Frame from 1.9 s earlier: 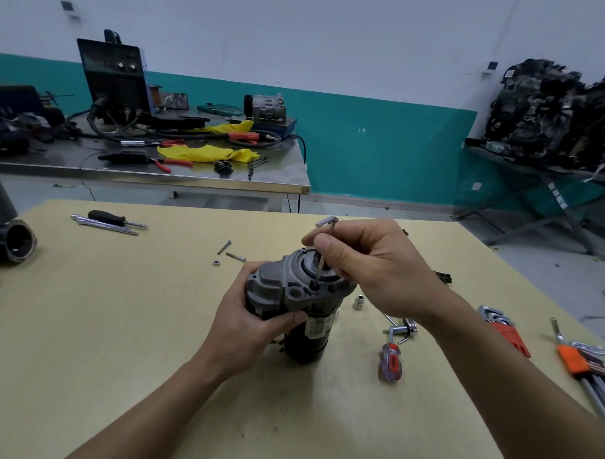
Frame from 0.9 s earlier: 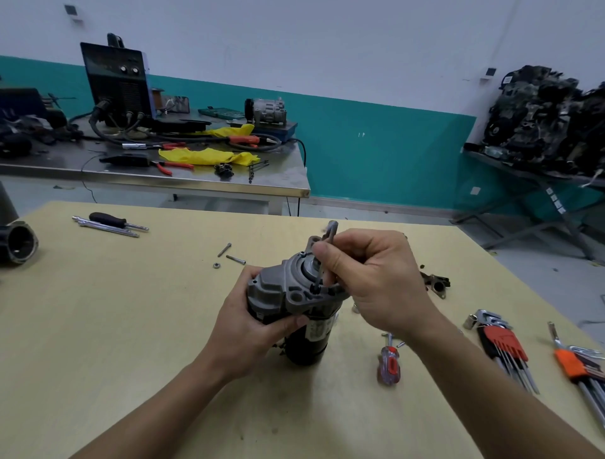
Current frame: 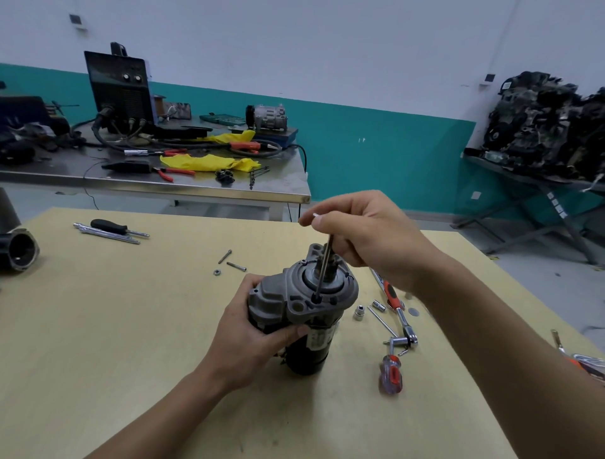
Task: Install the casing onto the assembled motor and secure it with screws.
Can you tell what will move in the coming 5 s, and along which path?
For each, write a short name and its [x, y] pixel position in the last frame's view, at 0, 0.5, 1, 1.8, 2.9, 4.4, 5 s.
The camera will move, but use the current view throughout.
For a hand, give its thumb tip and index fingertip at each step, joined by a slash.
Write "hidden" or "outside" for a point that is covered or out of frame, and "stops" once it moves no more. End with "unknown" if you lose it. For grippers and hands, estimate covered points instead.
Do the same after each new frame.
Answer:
silver L-shaped hex key: [325, 258] [336, 261] [337, 257] [372, 245] [366, 247] [364, 249] [356, 255]
left hand: [309, 321]/[284, 283] [315, 321]/[292, 278] [316, 322]/[291, 282] [312, 321]/[294, 279] [310, 323]/[293, 278] [291, 316]/[282, 277] [281, 316]/[281, 278]
right hand: [311, 221]/[300, 230] [341, 221]/[342, 230] [332, 243]/[319, 260] [370, 227]/[362, 248] [355, 236]/[361, 251] [350, 249]/[344, 243] [343, 249]/[338, 251]

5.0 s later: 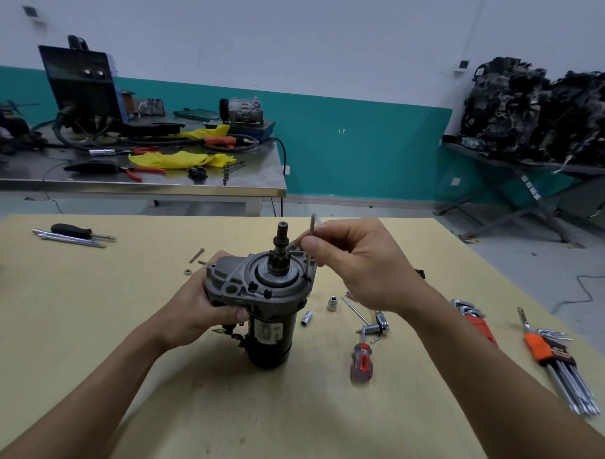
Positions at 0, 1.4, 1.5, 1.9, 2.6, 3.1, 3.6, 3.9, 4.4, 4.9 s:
silver L-shaped hex key: [311, 246] [327, 246] [331, 246] [330, 246] [329, 246] [326, 243] [301, 222] [309, 217] [301, 221] [306, 224]
left hand: [247, 313]/[247, 274] [260, 318]/[255, 277] [267, 317]/[258, 275] [266, 314]/[254, 277] [263, 314]/[252, 275] [263, 314]/[252, 274] [281, 314]/[275, 255] [280, 312]/[271, 258] [278, 313]/[269, 258] [278, 320]/[274, 264]
right hand: [299, 240]/[292, 243] [317, 208]/[331, 229] [320, 207]/[335, 231] [343, 214]/[323, 242] [330, 204]/[331, 237] [320, 226]/[318, 252] [304, 193]/[306, 214] [318, 185]/[315, 204] [307, 191]/[308, 212] [302, 201]/[323, 224]

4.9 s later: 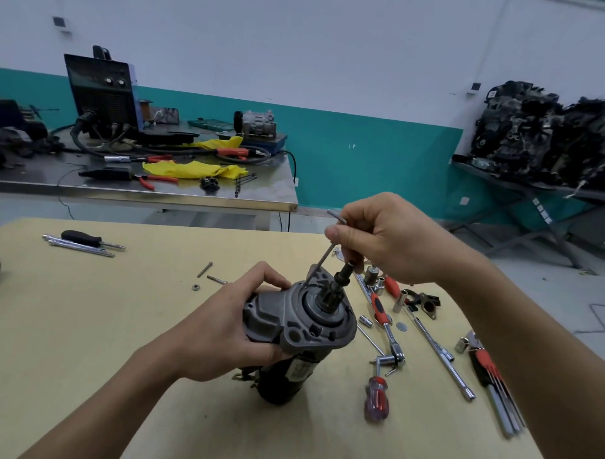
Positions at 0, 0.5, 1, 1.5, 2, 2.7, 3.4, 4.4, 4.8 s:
black starter motor with grey casing: [297, 339] [287, 378] [268, 400] [231, 368] [233, 382] stops
silver L-shaped hex key: [328, 251] [349, 332] [326, 372] [326, 380] [353, 390] [349, 395] [348, 382] stops
left hand: [294, 352]/[292, 291] [295, 407]/[318, 337] outside/[275, 368] outside/[268, 378] [306, 426]/[312, 419] [323, 411]/[321, 408] [327, 394]/[319, 404] [309, 394]/[320, 404] [307, 401]/[316, 408]
right hand: [325, 226]/[346, 252] [361, 312]/[379, 343] [334, 367]/[351, 387] [327, 362]/[335, 362] [343, 373]/[333, 385] [357, 358]/[348, 390] [361, 354]/[369, 397] [352, 389]/[366, 399] [356, 390]/[349, 389]

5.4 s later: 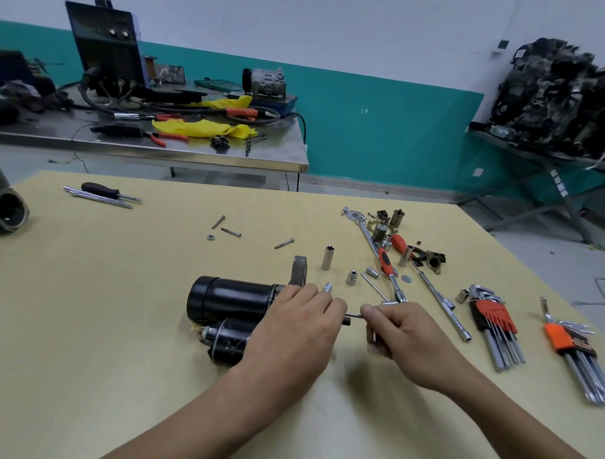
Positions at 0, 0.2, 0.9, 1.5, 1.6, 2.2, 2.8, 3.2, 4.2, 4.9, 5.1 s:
silver L-shaped hex key: [353, 316] [355, 321] [352, 316] [353, 317] [353, 315] [353, 321] [347, 322] [350, 321] [342, 312] stops
left hand: [316, 326]/[328, 332] [314, 337]/[330, 336] [321, 329]/[328, 334] [314, 329]/[330, 334] [315, 332]/[331, 333] [318, 326]/[329, 336] [312, 327]/[316, 340] [311, 318]/[325, 313] [307, 306]/[322, 309] stops
right hand: [362, 304]/[377, 349] [368, 314]/[371, 348] [365, 311]/[376, 346] [367, 306]/[369, 338] [371, 306]/[371, 328] [366, 308]/[373, 339] [353, 327]/[358, 348] [360, 315]/[353, 321] [351, 305]/[358, 335] [345, 309]/[354, 319] [344, 312]/[357, 325]

